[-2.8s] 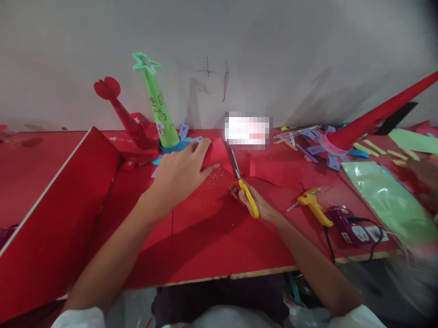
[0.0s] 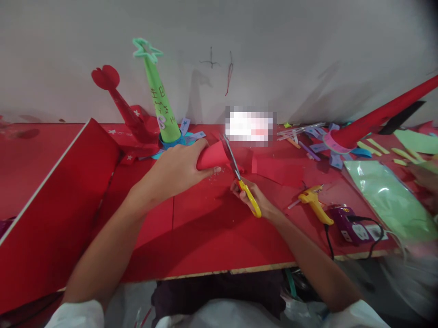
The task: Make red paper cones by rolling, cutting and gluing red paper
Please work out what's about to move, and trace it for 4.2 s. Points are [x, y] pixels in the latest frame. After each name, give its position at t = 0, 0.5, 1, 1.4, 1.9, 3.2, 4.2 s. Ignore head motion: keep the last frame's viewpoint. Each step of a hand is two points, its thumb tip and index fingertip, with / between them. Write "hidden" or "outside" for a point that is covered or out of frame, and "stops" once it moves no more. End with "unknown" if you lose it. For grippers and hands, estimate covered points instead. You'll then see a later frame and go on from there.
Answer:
red paper cone: [209, 158] [209, 158] [214, 156] [217, 146] stops
left hand: [218, 168]/[209, 149] [217, 168]/[208, 148] [225, 169]/[209, 146] [219, 156]/[210, 138] [216, 156]/[208, 138] [219, 158]/[214, 140] [220, 156]/[212, 138]

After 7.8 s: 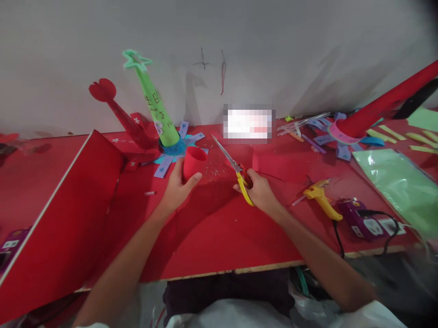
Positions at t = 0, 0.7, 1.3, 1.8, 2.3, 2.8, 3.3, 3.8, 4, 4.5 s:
red paper cone: hidden [193, 172] [195, 172] [212, 194] [214, 193] [218, 179] [217, 182] [216, 185] stops
scissors with yellow and red handles: [237, 170] [230, 181] [231, 181] [232, 177] [229, 182] [244, 177] [241, 176] [239, 177] [238, 179] [235, 182]
right hand: [231, 184]/[245, 183] [226, 193]/[241, 190] [226, 192]/[245, 191] [223, 198]/[233, 189] [224, 198]/[232, 192] [230, 190]/[241, 187] [227, 193]/[240, 190] [225, 198]/[238, 192] [223, 201]/[237, 193] [221, 202]/[234, 195]

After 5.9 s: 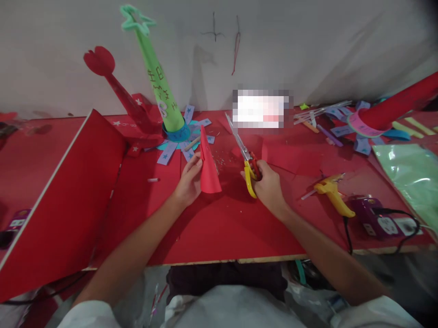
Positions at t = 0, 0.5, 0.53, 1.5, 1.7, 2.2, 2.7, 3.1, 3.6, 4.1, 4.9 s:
red paper cone: [208, 167] [208, 166] [208, 166] [240, 196] [239, 198] [220, 172] [221, 171] [221, 172] [222, 172] [213, 165] [213, 165]
scissors with yellow and red handles: [246, 159] [235, 161] stops
left hand: [203, 160]/[205, 158] [208, 163]/[213, 160] [209, 163]/[214, 159] [237, 190]/[243, 169] [239, 192]/[242, 169] [220, 169]/[216, 165] [221, 170]/[220, 165] [223, 172]/[221, 166] [223, 173]/[220, 166] [211, 163]/[208, 159] [212, 164]/[210, 155]
right hand: [243, 173]/[251, 173] [245, 171]/[244, 164] [245, 170]/[244, 165] [245, 173]/[238, 166] [244, 172]/[235, 163] [231, 184]/[231, 166] [235, 178]/[231, 170] [230, 187]/[229, 170] [232, 184]/[231, 170] [327, 190]/[321, 183] [333, 205]/[338, 191]

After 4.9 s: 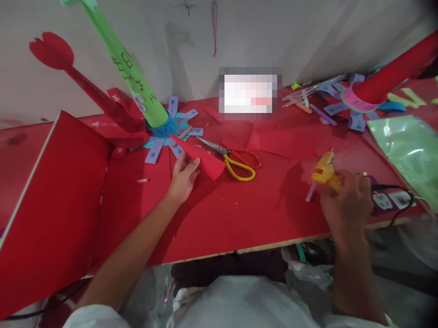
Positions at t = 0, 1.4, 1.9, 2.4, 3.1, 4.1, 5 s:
yellow hot glue gun: [325, 173] [236, 165] [241, 162] [234, 168] [231, 168] [230, 163] [233, 162]
left hand: [200, 159]/[198, 149] [192, 153]/[192, 150] [198, 158]/[194, 146] [200, 158]/[193, 146] [198, 156]/[191, 148] [199, 156]/[193, 149] [199, 160]/[196, 152]
right hand: [327, 187]/[332, 172] [235, 172]/[233, 162] [237, 171]/[237, 162] [233, 178]/[233, 174] [232, 178]/[230, 175] [233, 171]/[232, 173] [237, 168]/[238, 177]

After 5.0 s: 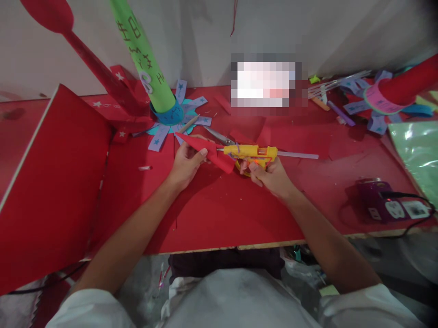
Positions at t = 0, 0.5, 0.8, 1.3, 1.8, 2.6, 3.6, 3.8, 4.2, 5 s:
right hand: [249, 162]/[245, 172] [248, 162]/[248, 174] [248, 162]/[249, 175] [247, 164]/[249, 175] [247, 165]/[251, 176] [248, 163]/[251, 174] [248, 166]/[251, 176] [247, 166]/[249, 175] [246, 168]/[249, 175] [243, 170]/[247, 174]

